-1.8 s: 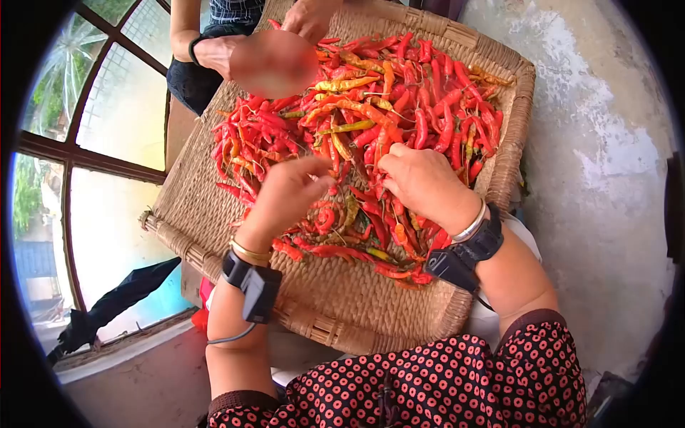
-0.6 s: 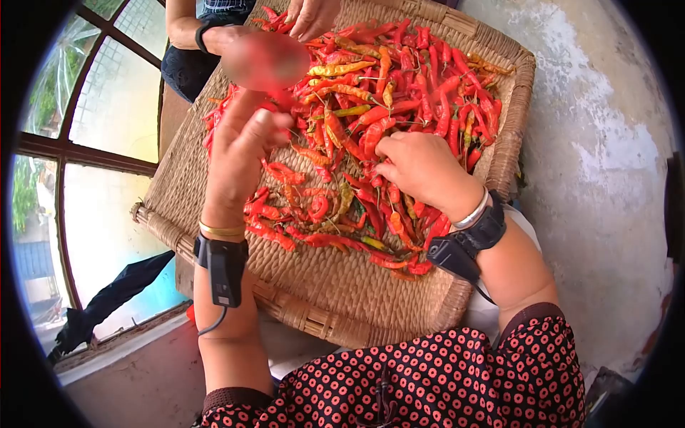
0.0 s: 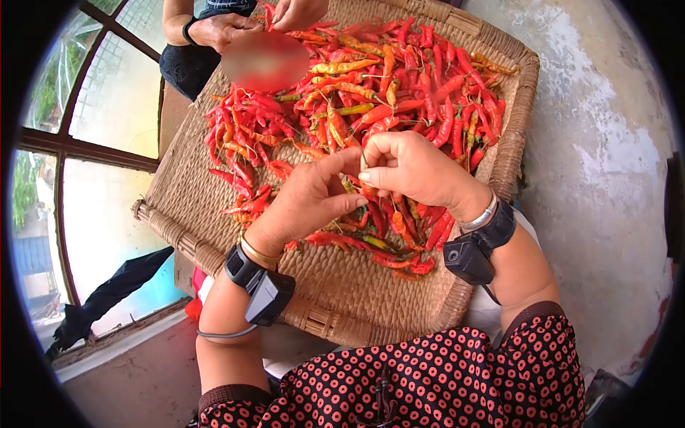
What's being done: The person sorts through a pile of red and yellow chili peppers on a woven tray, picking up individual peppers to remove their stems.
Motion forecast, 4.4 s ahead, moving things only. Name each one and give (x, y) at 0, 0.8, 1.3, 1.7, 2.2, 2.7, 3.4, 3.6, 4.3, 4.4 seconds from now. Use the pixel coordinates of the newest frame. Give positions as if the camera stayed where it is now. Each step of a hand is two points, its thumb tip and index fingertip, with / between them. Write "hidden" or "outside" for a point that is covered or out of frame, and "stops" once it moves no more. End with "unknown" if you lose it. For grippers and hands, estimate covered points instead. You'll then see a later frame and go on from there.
small orange-red chili: (368, 189) (365, 170) hidden hidden hidden hidden hidden hidden hidden hidden
long red chili: hidden hidden hidden hidden hidden (347, 202) (376, 137) (384, 120) stops
left hand: (360, 200)/(362, 173) (345, 196)/(359, 166) (341, 223)/(342, 211) (344, 256)/(338, 240) (321, 223)/(320, 219) (345, 166)/(344, 155) (322, 184)/(312, 185) (323, 224)/(314, 213) (276, 121)/(276, 106) (302, 134)/(300, 113)
right hand: (367, 177)/(374, 178) (378, 210)/(377, 196) (380, 219)/(376, 208) (378, 214)/(374, 199) (382, 212)/(382, 207) (350, 166)/(350, 172) (370, 218)/(379, 204) (376, 229)/(389, 215) (377, 211)/(383, 206) (376, 205)/(380, 199)

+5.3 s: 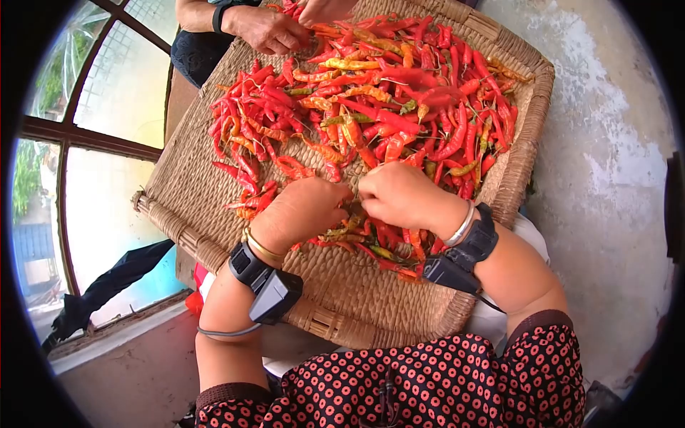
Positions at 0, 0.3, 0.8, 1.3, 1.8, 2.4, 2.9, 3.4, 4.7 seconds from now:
short yellow-green chili: hidden hidden hidden (351, 200) (295, 62) (295, 62) (295, 62) hidden hidden
curved red chili: hidden hidden hidden hidden (384, 148) (360, 142) hidden hidden hidden
red chili: hidden hidden hidden hidden hidden hidden (353, 192) (300, 98) hidden
left hand: (338, 209)/(338, 194) (368, 194)/(368, 198) (345, 200)/(345, 190) (347, 214)/(338, 204) (346, 161)/(343, 147) (340, 167)/(339, 168) (356, 184)/(361, 165) (295, 116)/(307, 122) (379, 208)/(373, 184)
right hand: (368, 199)/(373, 197) (366, 149)/(364, 160) (367, 218)/(361, 210) (359, 199)/(364, 190) (385, 157)/(397, 143) (376, 164)/(371, 157) (364, 196)/(353, 195) (439, 118)/(452, 107) (388, 150)/(385, 153)

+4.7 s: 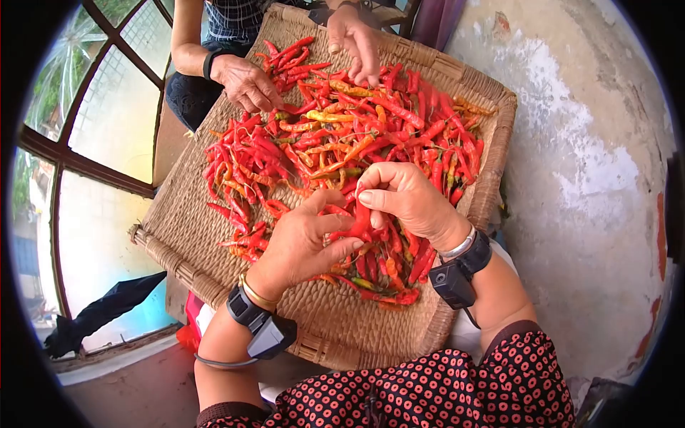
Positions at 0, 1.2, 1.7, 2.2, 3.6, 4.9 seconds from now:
long curved red chili: (362, 217) (267, 120) (262, 136) hidden hidden hidden
left hand: (356, 244)/(350, 224) (271, 152)/(277, 135) (318, 240)/(323, 227) (328, 225)/(336, 215) (324, 227)/(324, 214) (312, 198)/(318, 206)
right hand: (361, 195)/(358, 197) (362, 197)/(360, 183) (367, 234)/(368, 231) (345, 233)/(349, 234) (366, 220)/(370, 205) (366, 183)/(356, 193)

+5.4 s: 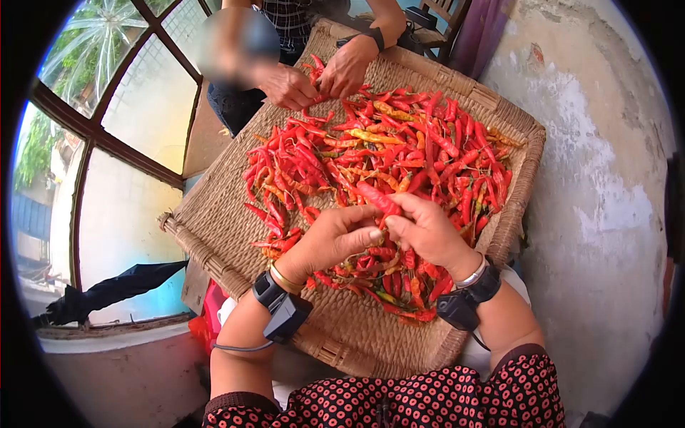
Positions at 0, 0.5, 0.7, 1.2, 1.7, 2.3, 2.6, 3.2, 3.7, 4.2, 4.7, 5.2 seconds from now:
glossy red chili: (378, 199) (329, 154) (336, 153) (336, 153) (336, 153) (336, 153) hidden hidden hidden hidden hidden hidden
yellow chili: hidden hidden (397, 237) (399, 243) (348, 135) stops
small red chili: hidden hidden hidden hidden hidden (381, 244) (326, 177) hidden hidden hidden hidden hidden
broad red chili: hidden hidden hidden hidden hidden hidden hidden (394, 231) (389, 235) (385, 227) (381, 218) hidden
left hand: (382, 235)/(384, 221) (330, 164)/(344, 164) (372, 216)/(370, 197) (394, 259)/(395, 240) (330, 170)/(340, 168) (381, 256)/(379, 250) (318, 163)/(326, 167) (318, 159)/(324, 152) (343, 225)/(332, 214) (357, 215)/(357, 187) (379, 243)/(379, 249) (339, 196)/(337, 184)
right hand: (387, 221)/(380, 208) (399, 209)/(399, 188) (404, 241)/(403, 224) (392, 222)/(391, 224) (401, 243)/(400, 231) (390, 241)/(389, 237) (393, 240)/(396, 229) (404, 239)/(410, 226) (401, 241)/(405, 235) (383, 236)/(385, 235) (390, 212)/(385, 217) (388, 214)/(382, 214)

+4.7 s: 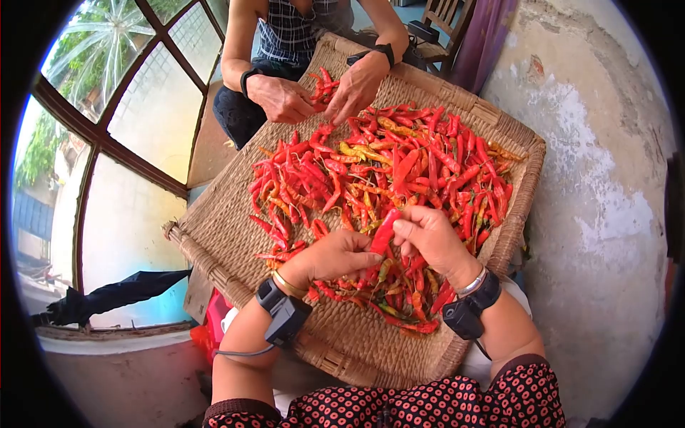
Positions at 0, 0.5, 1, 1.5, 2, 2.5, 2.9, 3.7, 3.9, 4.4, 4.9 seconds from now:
left hand: (382, 256)/(382, 263) (343, 211)/(341, 199) (345, 221)/(343, 208) (355, 247)/(352, 230) (339, 230)/(337, 229) (417, 227)/(429, 201) (408, 219)/(416, 181) (362, 257)/(373, 242) (372, 277)/(373, 257) (385, 242)/(382, 221) (353, 185)/(356, 179)
right hand: (393, 227)/(388, 231) (391, 229)/(385, 229) (387, 236)/(383, 236) (397, 226)/(399, 220) (402, 240)/(414, 233) (436, 214)/(442, 205) (433, 219)/(440, 209) (414, 230)/(409, 220) (414, 219)/(412, 209) (393, 237)/(401, 225) (401, 244)/(402, 230)

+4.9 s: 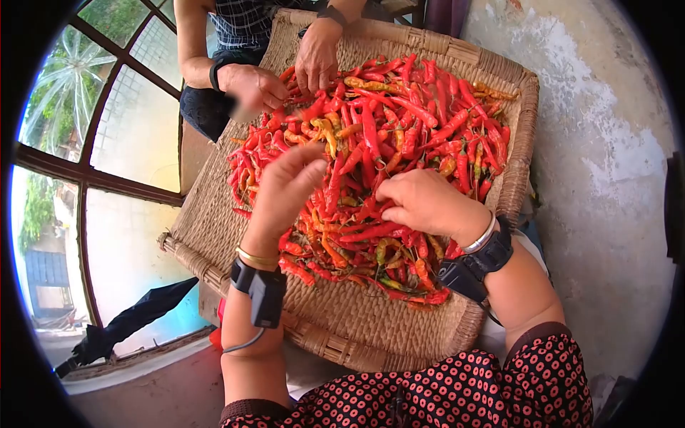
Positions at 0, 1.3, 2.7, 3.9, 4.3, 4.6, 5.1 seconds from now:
red chili: hidden hidden hidden (364, 199) (290, 103) hidden hidden
left hand: (318, 156)/(323, 149) (368, 212)/(373, 209) (357, 180)/(362, 179) (371, 207)/(362, 205) (281, 133)/(293, 130) (351, 195)/(341, 176) (357, 183)/(357, 178)
right hand: (389, 211)/(388, 196) (403, 145)/(389, 157) (371, 171)/(356, 153) (362, 183)/(363, 185) (374, 175)/(373, 158) (369, 207)/(363, 187) (360, 193)/(357, 185)

